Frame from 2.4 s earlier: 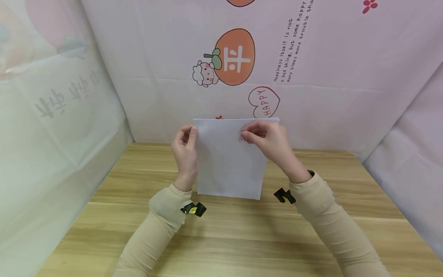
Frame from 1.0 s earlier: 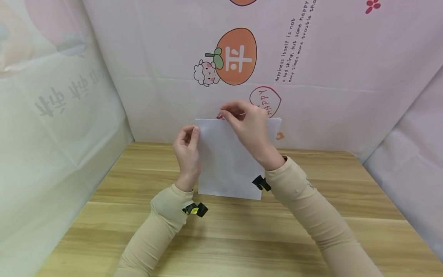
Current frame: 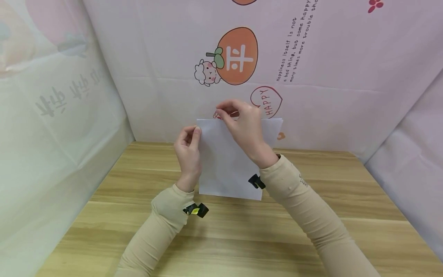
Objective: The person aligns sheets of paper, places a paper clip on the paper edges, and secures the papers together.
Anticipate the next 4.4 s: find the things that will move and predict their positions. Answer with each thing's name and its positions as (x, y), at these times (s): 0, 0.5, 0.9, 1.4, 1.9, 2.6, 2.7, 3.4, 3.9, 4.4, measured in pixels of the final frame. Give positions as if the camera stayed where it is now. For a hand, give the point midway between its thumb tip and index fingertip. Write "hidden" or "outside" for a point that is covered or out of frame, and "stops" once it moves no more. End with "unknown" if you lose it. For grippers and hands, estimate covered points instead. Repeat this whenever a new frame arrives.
right hand: (222, 109) (221, 109) (220, 109) (219, 111) (219, 112) (218, 114) (218, 114) (219, 116) stops

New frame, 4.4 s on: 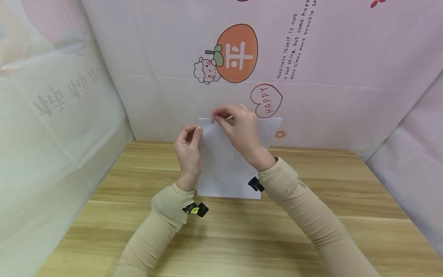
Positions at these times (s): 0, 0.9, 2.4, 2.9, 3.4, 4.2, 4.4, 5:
right hand: (218, 116) (219, 117) (220, 120) (222, 117) (237, 117) (261, 113) (264, 113) (271, 124)

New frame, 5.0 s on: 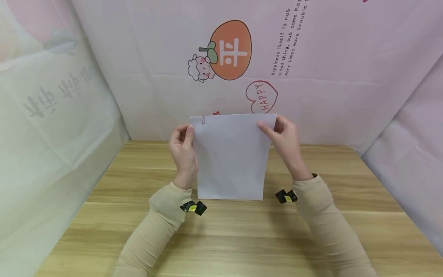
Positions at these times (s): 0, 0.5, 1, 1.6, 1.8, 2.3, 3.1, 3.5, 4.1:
stack of white paper sheets: (231, 158) (231, 158) (231, 157) (231, 159) (232, 160) (232, 158) (235, 158) (236, 159) (240, 162)
small red paper clip: (203, 119) (202, 119) (202, 119) (204, 119) (205, 119) (208, 115) (210, 114) (212, 114) (217, 115)
left hand: (197, 125) (196, 125) (196, 125) (197, 125) (199, 128) (206, 139) (208, 155) (208, 156) (211, 157)
right hand: (266, 121) (262, 136) (260, 149) (259, 152) (260, 152) (261, 152) (263, 152) (265, 152) (268, 152)

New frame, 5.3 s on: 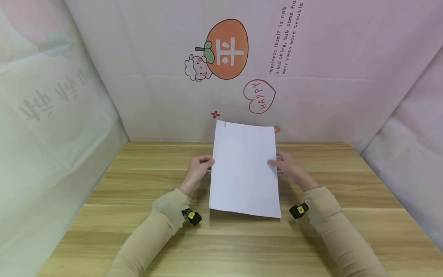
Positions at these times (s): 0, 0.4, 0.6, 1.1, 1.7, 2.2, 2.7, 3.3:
stack of white paper sheets: (244, 168) (244, 169) (246, 170) (247, 175) (245, 180) (246, 180) (245, 180) hidden
small red paper clip: (225, 124) (224, 127) (225, 129) (226, 136) (225, 145) (224, 147) (223, 148) hidden
left hand: (218, 159) (219, 160) (220, 161) (222, 164) (223, 168) stops
right hand: (273, 157) (274, 161) (276, 162) (277, 164) (275, 167) stops

